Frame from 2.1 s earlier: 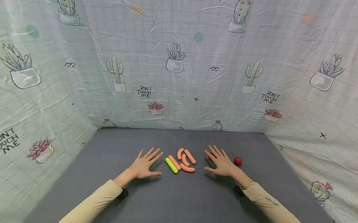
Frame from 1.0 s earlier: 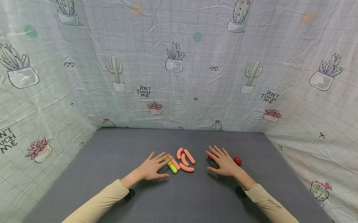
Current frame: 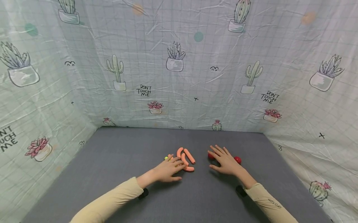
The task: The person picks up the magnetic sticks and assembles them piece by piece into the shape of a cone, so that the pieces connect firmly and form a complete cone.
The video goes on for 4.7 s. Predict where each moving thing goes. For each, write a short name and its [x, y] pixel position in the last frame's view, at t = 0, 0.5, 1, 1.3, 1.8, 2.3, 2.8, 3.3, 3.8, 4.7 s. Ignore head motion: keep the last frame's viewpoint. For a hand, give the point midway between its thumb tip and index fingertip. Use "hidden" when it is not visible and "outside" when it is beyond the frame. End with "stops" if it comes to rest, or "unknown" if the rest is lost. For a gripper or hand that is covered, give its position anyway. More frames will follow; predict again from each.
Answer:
curved orange magnetic stick: [189, 168] [189, 168] [188, 176] [189, 178] [190, 181] [190, 181] [190, 182] [191, 180] [191, 178] [190, 181]
red magnetic ball: [211, 156] [211, 156] [211, 156] [211, 156] [211, 155] [211, 157] [207, 160] [202, 167] [199, 173] [197, 180]
left hand: [183, 173] [187, 174] [186, 176] [187, 179] [187, 181] stops
right hand: [208, 160] [207, 158] [208, 156] [208, 155] [209, 156] [210, 158] [206, 162] [200, 169] [196, 174] [195, 182]

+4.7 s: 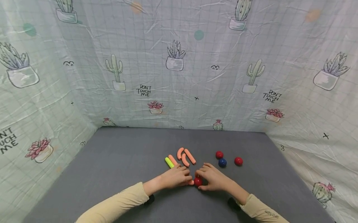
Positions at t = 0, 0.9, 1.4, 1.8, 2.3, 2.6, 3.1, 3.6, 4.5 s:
curved orange magnetic stick: [191, 183] [189, 185] [186, 187] [185, 189] hidden hidden hidden hidden hidden
red magnetic ball: [198, 181] [196, 184] [192, 188] [192, 190] stops
left hand: [189, 183] [187, 186] [183, 188] [188, 193] [192, 192] stops
right hand: [196, 183] [198, 176] [193, 163] [186, 160] [182, 161] [182, 163] [184, 164] [186, 161] [193, 163]

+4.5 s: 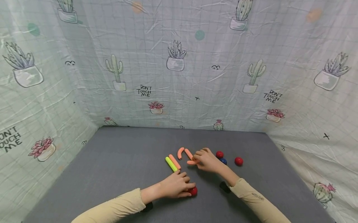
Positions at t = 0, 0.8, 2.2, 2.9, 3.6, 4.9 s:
curved orange magnetic stick: hidden [185, 172] [187, 168] [190, 169] [190, 170] [193, 173]
curved orange magnetic stick: [192, 162] [199, 171] [198, 187] [199, 191] [199, 192] [198, 197]
red magnetic ball: [193, 191] [192, 190] [191, 184] stops
left hand: [192, 192] [190, 191] [190, 185] [191, 188] [190, 191] [192, 193]
right hand: [194, 164] [201, 173] [201, 189] [204, 192] [211, 176] [231, 160]

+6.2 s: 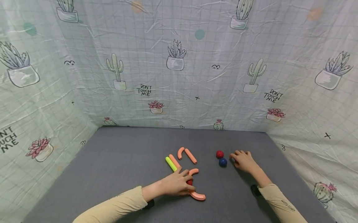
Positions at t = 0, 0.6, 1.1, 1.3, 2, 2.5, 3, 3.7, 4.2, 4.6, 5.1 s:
red magnetic ball: [237, 162] [237, 163] [237, 161] [235, 160] [226, 164] [217, 176] [211, 186] [209, 190] [210, 189] [209, 191] [207, 191]
right hand: [232, 161] [234, 162] [235, 161] [234, 160] [225, 165] [214, 178] [208, 189] [206, 193] [207, 193] [206, 195] [208, 188]

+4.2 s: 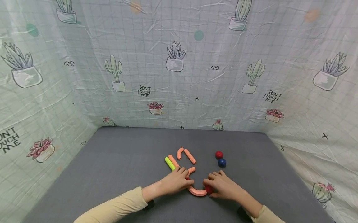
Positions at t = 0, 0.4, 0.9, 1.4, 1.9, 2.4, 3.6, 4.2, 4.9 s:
left hand: [190, 187] [191, 188] [188, 188] [189, 193] stops
right hand: [207, 194] [206, 195] [207, 188] [202, 168] [192, 159] [183, 156] [180, 157] [181, 157] [187, 155]

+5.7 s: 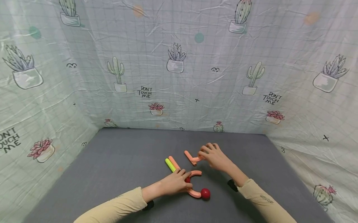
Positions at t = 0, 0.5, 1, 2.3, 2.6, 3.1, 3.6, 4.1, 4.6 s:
curved orange magnetic stick: [196, 159] [202, 170] [208, 178] [212, 186] [210, 186] [209, 185] stops
left hand: [190, 192] [189, 189] [189, 189] [188, 188] [188, 183] [189, 182] [188, 182] [188, 184] [192, 176]
right hand: [200, 158] [206, 169] [211, 175] [211, 184] [209, 184] [206, 182] [207, 181] [210, 170] [216, 158]

